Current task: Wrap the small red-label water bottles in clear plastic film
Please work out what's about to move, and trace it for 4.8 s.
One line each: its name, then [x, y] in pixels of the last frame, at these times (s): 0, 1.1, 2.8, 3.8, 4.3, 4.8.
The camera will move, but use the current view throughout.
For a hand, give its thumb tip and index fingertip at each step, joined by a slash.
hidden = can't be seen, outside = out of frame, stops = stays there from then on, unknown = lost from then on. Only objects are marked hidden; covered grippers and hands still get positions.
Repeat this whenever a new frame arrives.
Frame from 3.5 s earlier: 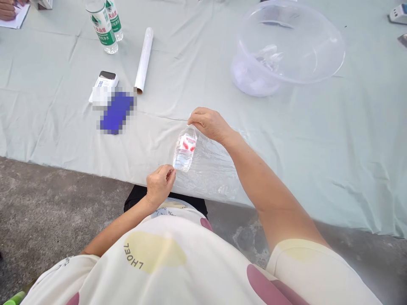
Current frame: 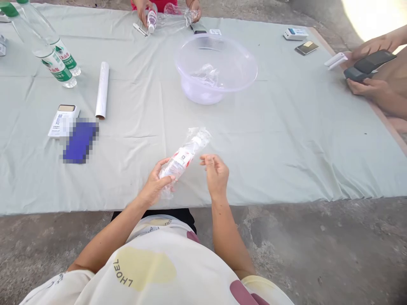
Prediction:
small red-label water bottle: [180, 161] [157, 142] [160, 68] stops
clear plastic film sheet: [183, 158] [159, 141] [160, 63] stops
clear plastic film sheet: hidden hidden [208, 75] [153, 157] [165, 157] [166, 162]
left hand: [177, 176]/[172, 162] [139, 133]/[150, 134] [151, 139]/[158, 139] [162, 150]/[165, 148] [163, 153]/[163, 157] [157, 153]/[152, 155]
right hand: [207, 156]/[201, 158] [170, 107]/[175, 106] [214, 84]/[216, 82] [161, 160]/[164, 157] [168, 155]/[167, 161] [177, 151]/[176, 155]

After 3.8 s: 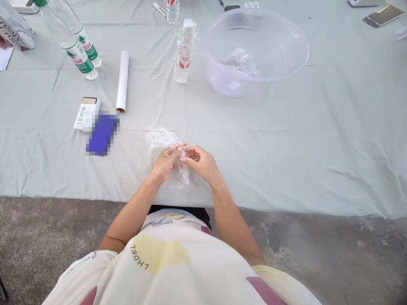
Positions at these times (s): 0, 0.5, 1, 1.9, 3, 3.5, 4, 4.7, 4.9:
small red-label water bottle: [172, 10] [172, 10] [172, 10] [172, 10] [172, 10] [172, 10] [155, 34] [183, 147] [184, 151]
clear plastic film sheet: [173, 152] [185, 154] [186, 159] [201, 159] [203, 153] stops
left hand: [184, 146]/[186, 144] [186, 150]/[185, 154] [179, 150]/[173, 151] [185, 155]/[181, 156] [175, 146]/[173, 140] [158, 89]/[150, 80] [160, 50]/[152, 42] [188, 155]/[180, 157] [190, 158]/[175, 158]
right hand: [182, 157]/[185, 154] [191, 152]/[188, 158] [200, 148]/[198, 152] [230, 157]/[222, 158] [188, 148]/[181, 146] [182, 144]/[187, 132] [182, 143]/[188, 131] [187, 144]/[187, 132] [193, 139]/[188, 131]

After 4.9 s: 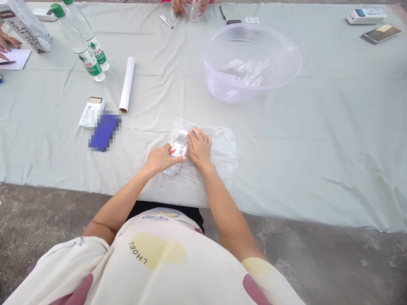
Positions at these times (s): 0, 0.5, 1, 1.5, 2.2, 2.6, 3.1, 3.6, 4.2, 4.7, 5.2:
small red-label water bottle: [178, 149] [174, 148] [173, 157] [174, 157] [165, 149] [168, 143] [186, 144] [207, 145] [203, 145] [174, 155] [170, 133]
clear plastic film sheet: [200, 155] [200, 155] [194, 163] [194, 163] [186, 160] [186, 149] [194, 143] [208, 143] [205, 141] [174, 155] [169, 133]
left hand: [185, 157]/[171, 156] [180, 155]/[167, 156] [161, 176]/[156, 174] [159, 177]/[162, 180] [149, 161]/[147, 165] [157, 167]/[162, 170] [204, 183]/[208, 171] [206, 180]/[211, 178] [204, 165]/[194, 151] [155, 159]/[161, 148] unknown
right hand: [189, 140]/[185, 133] [208, 128]/[205, 121] [174, 130]/[168, 132] [175, 131]/[173, 136] [181, 136]/[172, 134] [179, 128]/[170, 129] [203, 121]/[195, 121] [212, 144]/[208, 143] [208, 156]/[209, 151] [206, 131]/[198, 125] [169, 112]/[175, 117]

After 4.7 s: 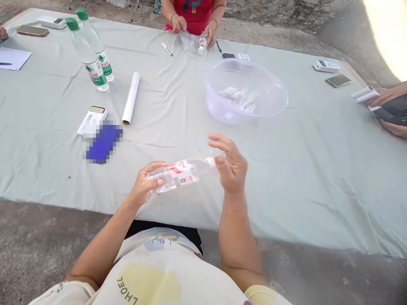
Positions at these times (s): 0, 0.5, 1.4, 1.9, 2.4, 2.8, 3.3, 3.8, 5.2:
small red-label water bottle: [180, 175] [181, 154] [185, 81] stops
clear plastic film sheet: [180, 175] [181, 155] [186, 80] [188, 75] stops
clear plastic film sheet: hidden hidden hidden [248, 99] [253, 76] [177, 143] [186, 166] [184, 160] [182, 161]
right hand: [220, 157]/[211, 149] [185, 136]/[191, 141] [179, 61]/[187, 55] [249, 82]/[251, 89] [247, 89]/[247, 91] [195, 172]/[192, 160] [187, 175]/[184, 174] [197, 170]/[194, 173] [201, 161]/[200, 165]

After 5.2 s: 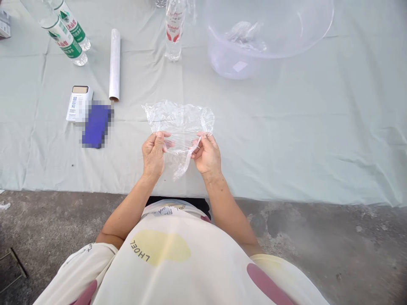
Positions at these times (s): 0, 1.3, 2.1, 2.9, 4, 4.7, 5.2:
small red-label water bottle: [160, 3] [160, 3] [160, 3] [160, 3] [153, 30] [183, 131] [183, 135]
clear plastic film sheet: [180, 134] [183, 139] [183, 144] [208, 132] stops
left hand: [161, 128]/[168, 137] [135, 128]/[126, 120] [180, 159]/[169, 134] [200, 153]/[177, 122] [165, 58]/[161, 60] [191, 133]/[178, 141] [193, 132]/[177, 142]
right hand: [200, 131]/[200, 135] [215, 149]/[219, 149] [206, 117]/[208, 109] [223, 111]/[221, 100] [179, 139]/[188, 118] [190, 138]/[187, 122] [217, 137]/[217, 125]

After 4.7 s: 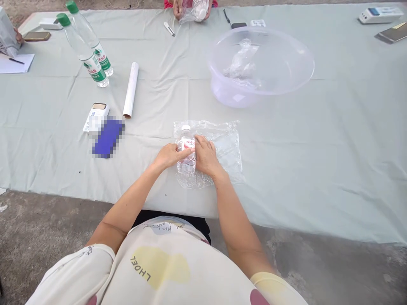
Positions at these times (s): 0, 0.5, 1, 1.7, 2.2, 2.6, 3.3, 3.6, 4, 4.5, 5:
small red-label water bottle: [186, 151] [187, 153] [187, 157] [186, 160] [190, 161] [210, 153] [177, 159] [176, 158] [177, 158] [193, 161] [199, 158]
clear plastic film sheet: [210, 154] [210, 154] [210, 154] [206, 162] [204, 162] [193, 162] [195, 162] [197, 169] [199, 168] [209, 164] [208, 155]
left hand: [194, 152]/[181, 159] [195, 152]/[180, 160] [197, 154]/[180, 159] [182, 171]/[169, 176] [172, 180]/[169, 189] [166, 178]/[163, 188] [163, 181]/[161, 188] [164, 182]/[163, 189] [164, 181]/[165, 186] [179, 190]/[180, 195] [212, 201]/[214, 196]
right hand: [193, 157]/[190, 142] [218, 158]/[218, 147] [181, 180]/[181, 184] [178, 188]/[175, 190] [184, 160]/[200, 142] [217, 146]/[215, 145] [179, 151]/[187, 142] [179, 132]/[171, 131] [186, 131]/[183, 136] [204, 145]/[200, 147] [216, 145]/[207, 143]

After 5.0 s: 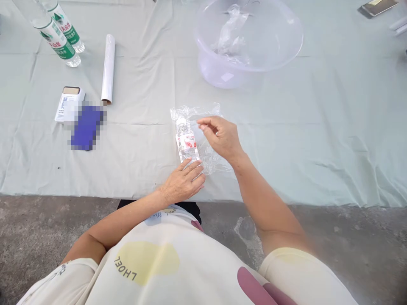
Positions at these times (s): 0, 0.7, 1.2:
small red-label water bottle: [187, 142] [209, 136] [225, 140]
clear plastic film sheet: [196, 138] [212, 134] [226, 136]
left hand: [201, 183]/[204, 179] [194, 165]/[200, 161] [223, 149]/[218, 146]
right hand: [204, 126]/[194, 125] [217, 149]/[214, 138] [235, 154]/[228, 146]

